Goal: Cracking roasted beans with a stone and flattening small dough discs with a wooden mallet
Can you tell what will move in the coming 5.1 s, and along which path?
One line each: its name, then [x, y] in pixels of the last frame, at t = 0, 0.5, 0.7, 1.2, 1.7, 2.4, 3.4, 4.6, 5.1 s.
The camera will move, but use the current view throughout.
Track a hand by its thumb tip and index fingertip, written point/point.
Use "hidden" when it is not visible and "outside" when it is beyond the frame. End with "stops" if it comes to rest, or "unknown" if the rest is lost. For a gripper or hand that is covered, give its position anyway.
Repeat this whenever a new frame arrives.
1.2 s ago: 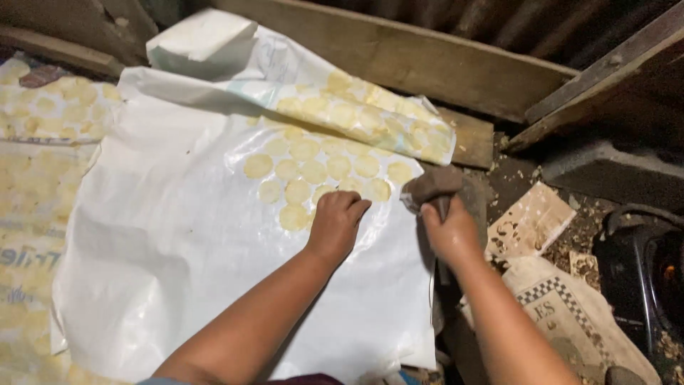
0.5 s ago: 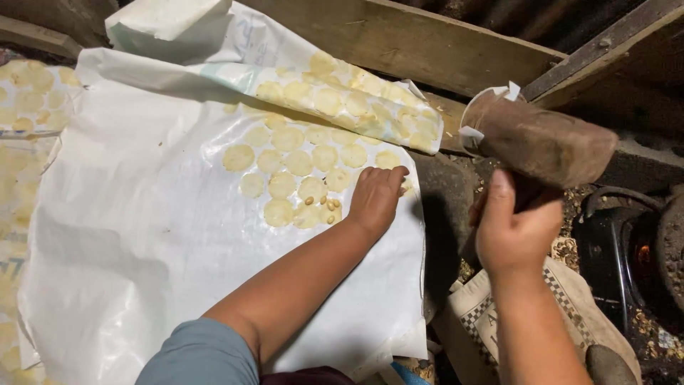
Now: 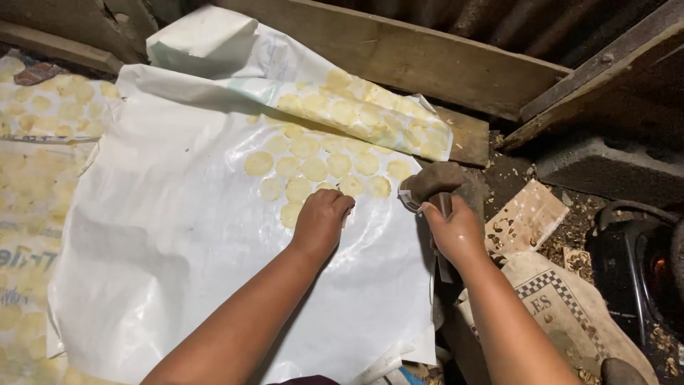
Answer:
wooden mallet: [433, 186] [461, 196] [416, 207] [590, 148] [413, 207] [414, 201] [409, 248] [382, 205] [374, 235]
left hand: [352, 209]/[353, 204] [383, 209]/[387, 187] [338, 214]/[339, 206] [393, 215]/[402, 198] [328, 220]/[329, 209] [344, 210]/[348, 207] [330, 259]/[334, 248] [335, 229]/[334, 219] [331, 261]/[322, 239]
right hand: [425, 207]/[444, 210] [426, 221]/[443, 226] [404, 229]/[429, 228] [536, 196]/[563, 187] [400, 230]/[430, 224] [400, 226]/[422, 229] [401, 274]/[418, 265] [374, 233]/[395, 234] [373, 268]/[399, 261]

